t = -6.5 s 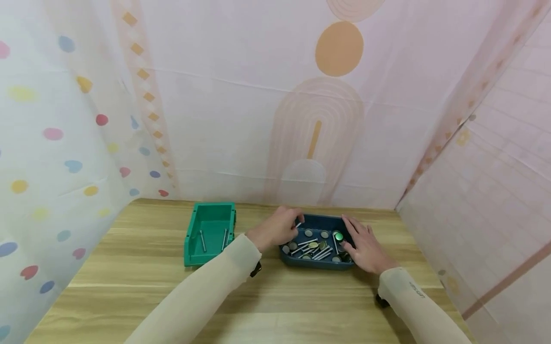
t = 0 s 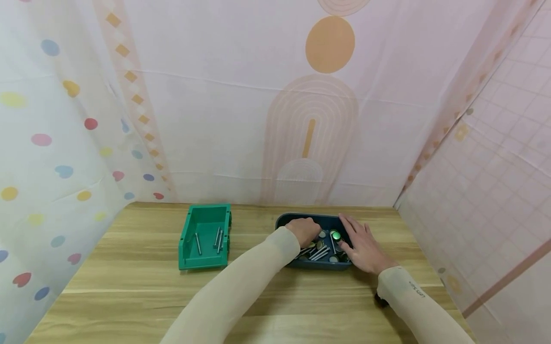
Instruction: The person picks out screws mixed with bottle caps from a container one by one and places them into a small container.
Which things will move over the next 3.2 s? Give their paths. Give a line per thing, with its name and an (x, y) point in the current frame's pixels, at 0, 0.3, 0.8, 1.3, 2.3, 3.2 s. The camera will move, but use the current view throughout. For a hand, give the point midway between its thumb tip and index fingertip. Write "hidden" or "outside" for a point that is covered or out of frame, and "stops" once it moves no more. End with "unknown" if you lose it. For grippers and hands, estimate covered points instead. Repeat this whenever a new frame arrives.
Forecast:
silver screw: hidden hidden hidden hidden (309, 231) (280, 224)
left hand: (298, 240) (299, 239) (297, 239) (296, 239) (299, 231) (271, 223)

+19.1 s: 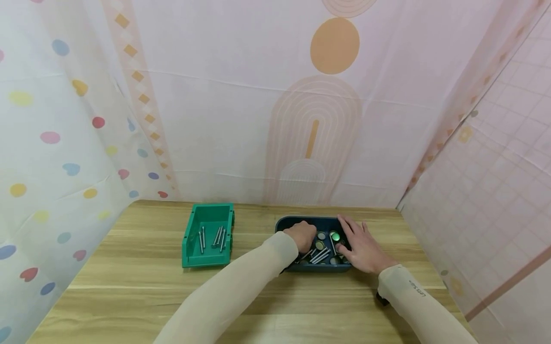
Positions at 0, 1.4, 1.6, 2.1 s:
left hand: (296, 244) (297, 239) (297, 236) (292, 231)

